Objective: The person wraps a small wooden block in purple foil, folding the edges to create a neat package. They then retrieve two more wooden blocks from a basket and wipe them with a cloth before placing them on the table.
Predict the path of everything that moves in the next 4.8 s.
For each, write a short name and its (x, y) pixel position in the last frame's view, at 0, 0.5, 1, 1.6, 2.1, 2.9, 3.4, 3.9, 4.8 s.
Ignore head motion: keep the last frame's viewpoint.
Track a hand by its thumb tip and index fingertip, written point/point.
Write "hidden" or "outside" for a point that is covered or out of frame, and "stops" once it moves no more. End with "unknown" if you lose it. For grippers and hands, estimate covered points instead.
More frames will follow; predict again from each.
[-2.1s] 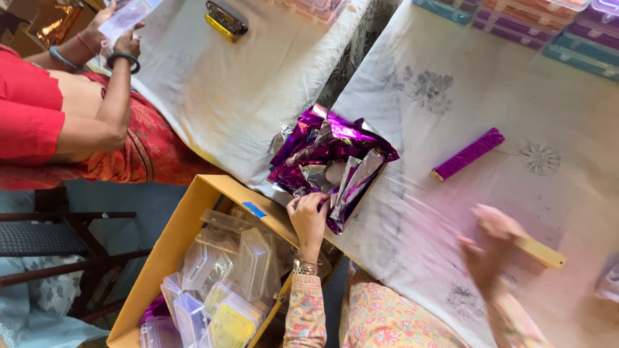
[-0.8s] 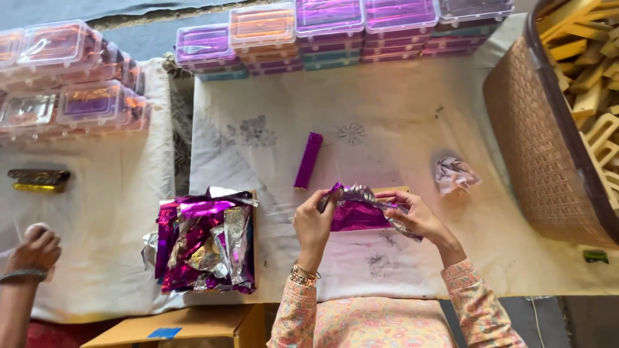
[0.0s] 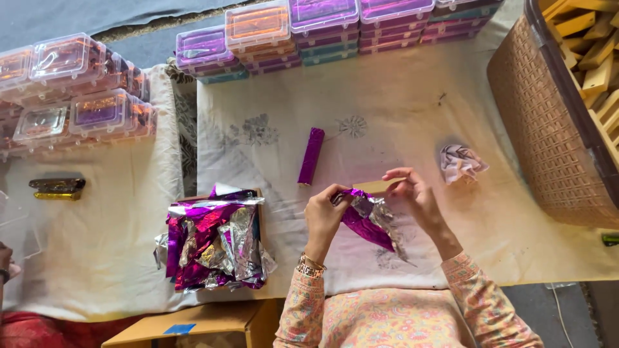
purple and silver foil sheet: (369, 218) (386, 211) (374, 200) (385, 208) (383, 206) (405, 183) (350, 162) (335, 174) (339, 186)
wooden block: (377, 187) (377, 187) (377, 187) (377, 187) (377, 187) (377, 187) (377, 187) (377, 187) (402, 184)
left hand: (352, 194)/(346, 188) (351, 199)/(346, 183) (333, 192)/(336, 187) (348, 214)/(340, 193) (326, 212)/(323, 206) (307, 205)/(298, 189) (392, 217)/(379, 183) (368, 202)/(367, 185) (366, 207)/(369, 196)
right hand: (397, 187)/(388, 176) (410, 175)/(408, 170) (414, 174)/(407, 169) (407, 165)/(404, 162) (415, 166)/(417, 166) (448, 152)/(448, 156) (390, 179)/(382, 183) (381, 188)/(373, 184) (403, 193)/(406, 179)

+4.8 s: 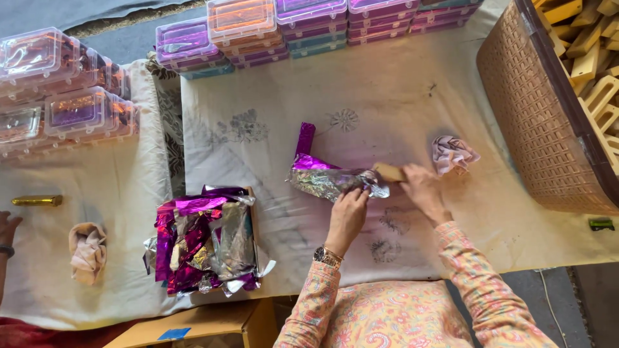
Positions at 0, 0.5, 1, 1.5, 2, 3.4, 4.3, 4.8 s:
purple and silver foil sheet: (334, 180) (345, 173) (343, 181) (343, 173) (350, 170) (352, 170) (347, 167) (348, 180)
wooden block: (399, 175) (366, 199) (383, 187) (370, 198) (370, 197) (364, 202) (364, 198) (368, 195)
left hand: (362, 201)/(365, 190) (374, 216)/(376, 211) (359, 214)/(356, 202) (356, 211)/(337, 182) (359, 211)/(333, 175) (347, 220)/(326, 202) (355, 213)/(344, 198) (360, 207)/(349, 190)
right hand: (400, 184)/(402, 170) (371, 208)/(368, 191) (386, 197)/(386, 182) (377, 205)/(370, 191) (376, 204)/(368, 190) (372, 211)/(362, 194) (382, 203)/(376, 187) (388, 200)/(381, 182)

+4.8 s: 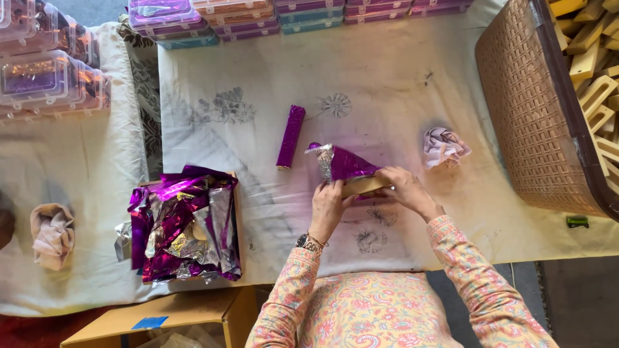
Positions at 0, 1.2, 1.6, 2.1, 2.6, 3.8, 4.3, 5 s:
purple and silver foil sheet: (344, 168) (355, 179) (351, 154) (355, 150) (355, 150) (353, 154) stops
wooden block: (364, 185) hidden (367, 177) (365, 182) (364, 181) (361, 183) (365, 176) (355, 175)
left hand: (356, 196)/(345, 178) (344, 193)/(341, 183) (354, 196)/(354, 178) (354, 188)/(351, 175) (349, 181)/(343, 159) (338, 185)/(330, 177) (353, 188)/(351, 172) (344, 188)/(346, 169)
right hand: (384, 190)/(378, 172) (384, 176)/(387, 163) (379, 181)/(384, 162) (381, 179)/(382, 171) (382, 175)/(382, 170) (379, 174)/(379, 170) (376, 167)/(379, 157) (373, 180)/(364, 165)

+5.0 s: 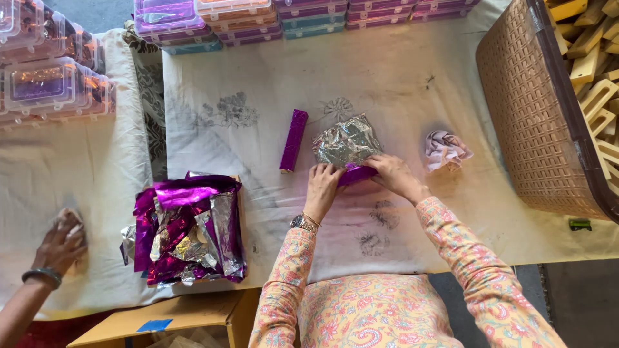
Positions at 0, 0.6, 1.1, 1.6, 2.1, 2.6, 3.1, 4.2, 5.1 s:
purple and silver foil sheet: (348, 150) (347, 152) (348, 152) (350, 154) (351, 156) (355, 156) (355, 157) (353, 159) (363, 165)
left hand: (343, 186)/(345, 167) (335, 188)/(331, 173) (335, 188)/(328, 166) (330, 178)/(322, 172) (329, 179)/(319, 177) (342, 187)/(338, 168) (342, 185)/(337, 167) (334, 173)/(325, 170) (346, 159)/(340, 151)
right hand: (372, 179)/(363, 164) (375, 176)/(369, 158) (376, 177)/(370, 157) (373, 168)/(378, 158) (373, 169)/(380, 161) (374, 167)/(381, 146) (381, 179)/(375, 160) (375, 168)/(378, 156) (377, 171)/(381, 160)

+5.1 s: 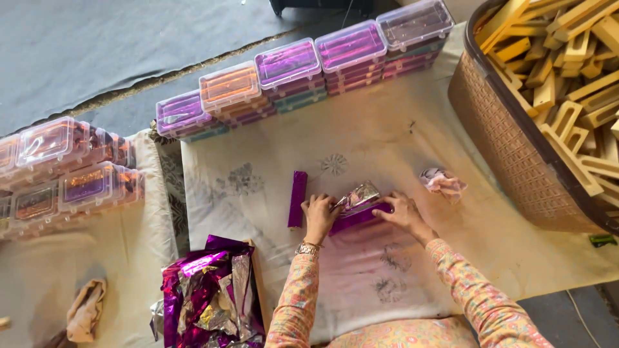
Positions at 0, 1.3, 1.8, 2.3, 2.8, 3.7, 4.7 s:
purple and silver foil sheet: (360, 210) (356, 216) (355, 214) (354, 211) (350, 207) (333, 194) (314, 187)
wooden block: (360, 217) (356, 216) (355, 214) (354, 211) (350, 207) (333, 194) (314, 187)
left hand: (343, 207)/(336, 200) (337, 229)/(344, 217) (338, 226)/(343, 215) (336, 217)/(339, 211) (333, 214)/(334, 207) (326, 217)/(317, 207) (310, 207)/(303, 205)

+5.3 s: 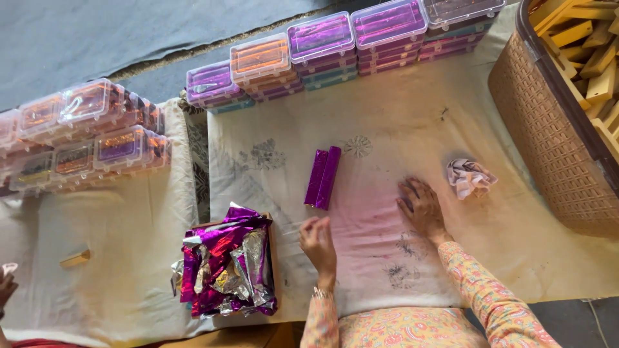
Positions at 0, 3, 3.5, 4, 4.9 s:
right hand: (399, 201)/(402, 184) outside outside outside outside

